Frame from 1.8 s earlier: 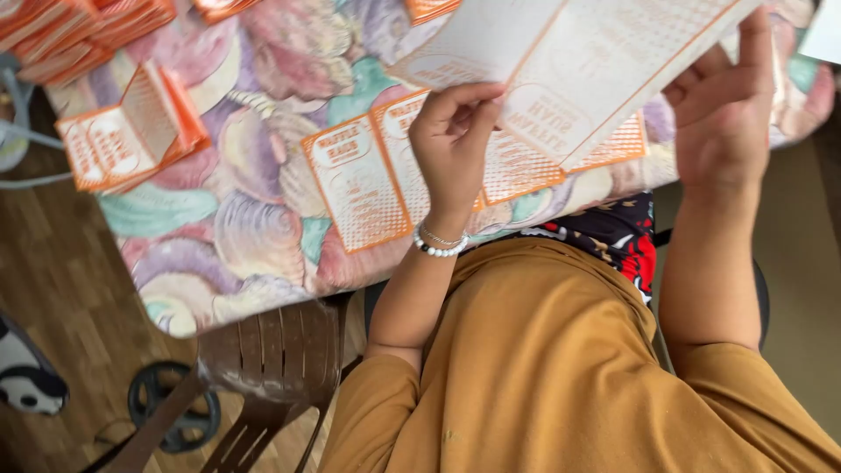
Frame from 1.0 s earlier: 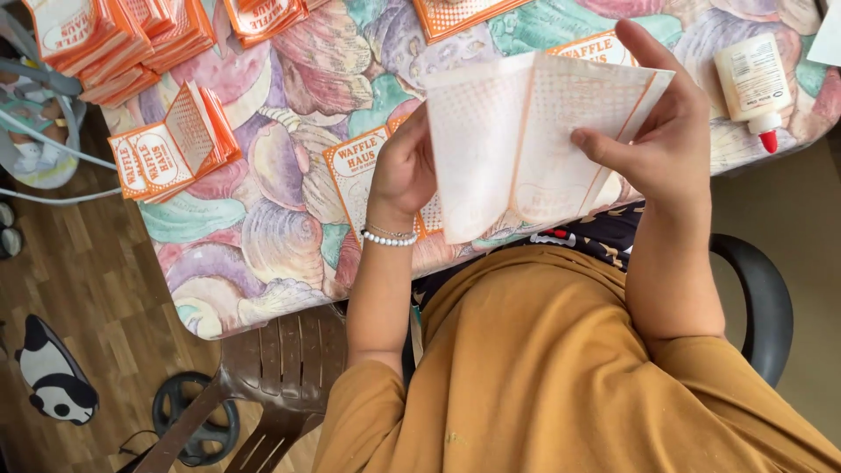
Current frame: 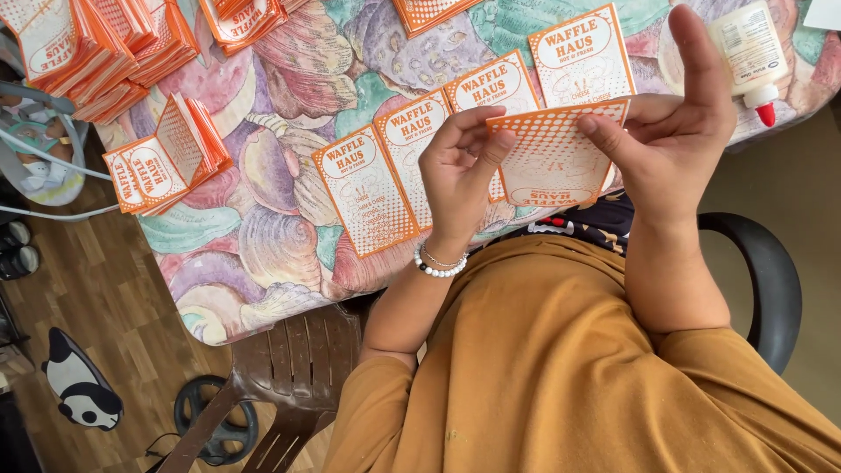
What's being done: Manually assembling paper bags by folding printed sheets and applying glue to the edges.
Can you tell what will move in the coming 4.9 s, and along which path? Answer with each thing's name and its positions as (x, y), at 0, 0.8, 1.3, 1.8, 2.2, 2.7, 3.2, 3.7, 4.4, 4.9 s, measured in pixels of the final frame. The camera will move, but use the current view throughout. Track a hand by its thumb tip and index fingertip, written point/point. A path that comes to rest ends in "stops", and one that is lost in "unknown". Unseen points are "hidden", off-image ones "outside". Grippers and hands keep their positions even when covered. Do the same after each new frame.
orange and white printed paper bag: (557, 154) (548, 170) (548, 171) (544, 172) (536, 184) (560, 164) (561, 122) (586, 154) (592, 167) (568, 154)
left hand: (508, 135)/(497, 113) (492, 139)/(483, 134) (492, 142)/(482, 138) (491, 150)/(488, 148) (508, 162)/(497, 129) (506, 162)/(504, 156) (446, 134)/(448, 129) (498, 142)/(492, 137) (489, 158)/(486, 151) (487, 142)/(486, 140)
right hand: (585, 113)/(689, 20) (598, 118)/(698, 30) (598, 121)/(693, 34) (597, 138)/(698, 30) (573, 131)/(700, 45) (573, 131)/(698, 14) (616, 110)/(693, 29) (649, 121)/(773, 18) (675, 130)/(802, 32) (609, 118)/(654, 50)

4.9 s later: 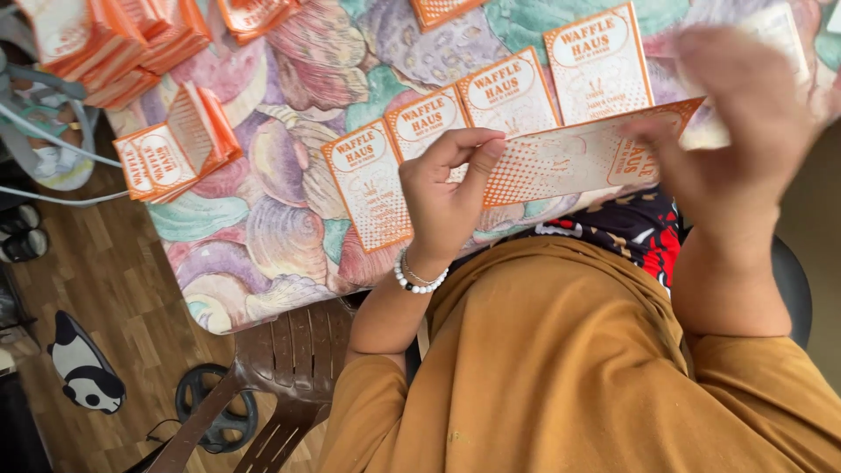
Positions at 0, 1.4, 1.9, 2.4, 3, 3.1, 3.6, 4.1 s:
orange and white printed paper bag: (578, 156) (510, 125) (488, 134) (496, 141) (498, 128) (487, 135) (508, 113) (652, 37)
left hand: (497, 142)/(496, 140) (456, 125)/(456, 121) (416, 118)/(414, 118) (457, 114)/(450, 116) (425, 120)/(422, 121) (445, 124)/(441, 122) (422, 119)/(419, 118) (533, 138)/(533, 134)
right hand: (620, 122)/(669, 54) (525, 120)/(540, 64) (701, 37)/(690, 72) (473, 112)/(496, 110) (597, 89)/(604, 54) (488, 132)/(495, 83) (714, 59)/(698, 78) (698, 36)/(713, 40)

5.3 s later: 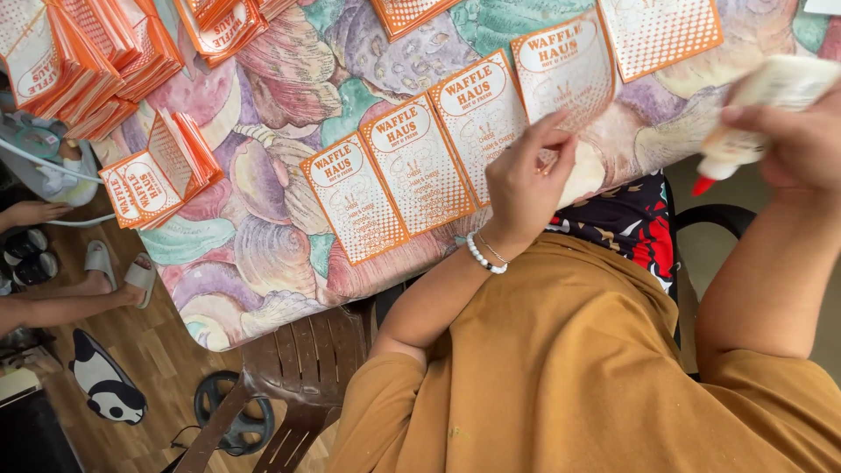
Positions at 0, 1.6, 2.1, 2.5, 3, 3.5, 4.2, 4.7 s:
orange and white printed paper bag: (565, 72) (698, 65) (670, 58) (659, 61) (645, 73) (638, 71) (644, 76) (640, 84)
white glue bottle with red tip: (769, 108) (801, 40) (827, 90) outside (700, 125) (657, 123) (665, 122) (659, 127)
left hand: (571, 137)/(562, 114) (596, 93)/(633, 75) (586, 110)/(636, 96) (612, 120)/(663, 99) (608, 137)/(662, 87) (609, 133)/(668, 88) (607, 144)/(664, 87) (629, 157)/(663, 86)
right hand: (725, 113)/(745, 108) (690, 17)/(725, 1) unknown

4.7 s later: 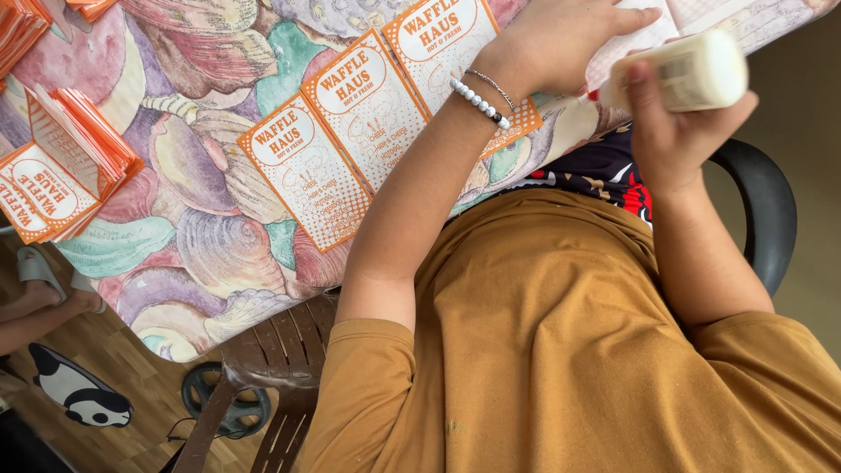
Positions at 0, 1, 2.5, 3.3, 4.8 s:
orange and white printed paper bag: (657, 20) (627, 52) (629, 56) (630, 47) (637, 33)
white glue bottle with red tip: (678, 75) (759, 39) (764, 45) (688, 73) outside
left hand: (616, 105)/(653, 16) (591, 83)/(654, 27) (576, 87)/(649, 30) (590, 85)/(645, 35) (599, 75)/(618, 21)
right hand: (641, 67)/(699, 84) (736, 6)/(765, 11) (739, 14)/(795, 23) (657, 68)/(723, 75) outside

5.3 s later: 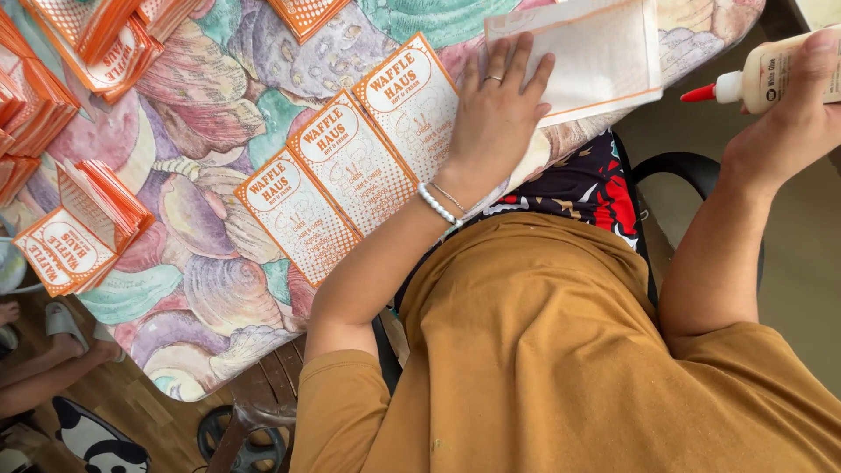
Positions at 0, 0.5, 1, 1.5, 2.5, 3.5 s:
orange and white printed paper bag: (581, 63) (586, 71) (592, 62) (589, 66) (578, 79) (577, 86)
white glue bottle with red tip: (786, 74) (672, 97) (604, 109) (626, 104) (640, 101) (681, 90)
left hand: (549, 109)/(551, 58) (529, 114)/(547, 68) (538, 122)/(543, 60) (540, 127)/(542, 61) stops
right hand: (826, 40)/(797, 64) (639, 97)/(706, 93) (573, 106)/(605, 118) (596, 106)/(660, 116) (612, 101)/(674, 111) (659, 78)/(707, 78)

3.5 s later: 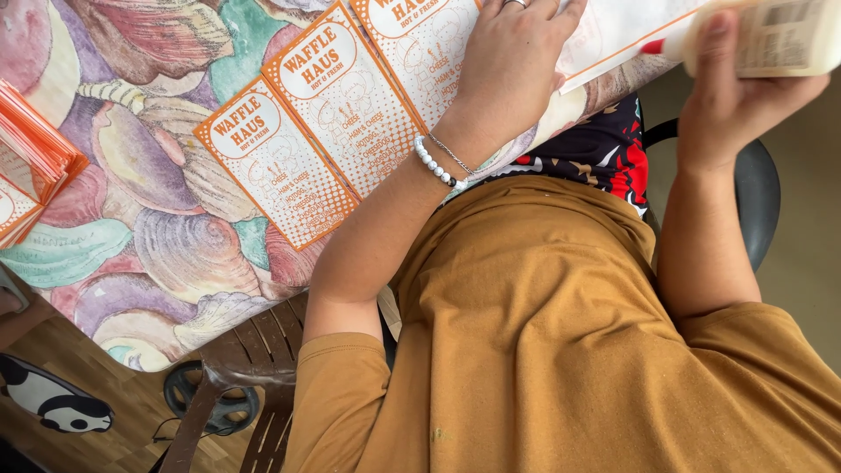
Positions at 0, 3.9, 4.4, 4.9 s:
orange and white printed paper bag: (620, 26) outside (667, 5) (686, 67)
white glue bottle with red tip: (762, 37) outside stops
left hand: (562, 82)/outside (644, 33)/(645, 11) (620, 54)/outside (681, 121)/(638, 45)

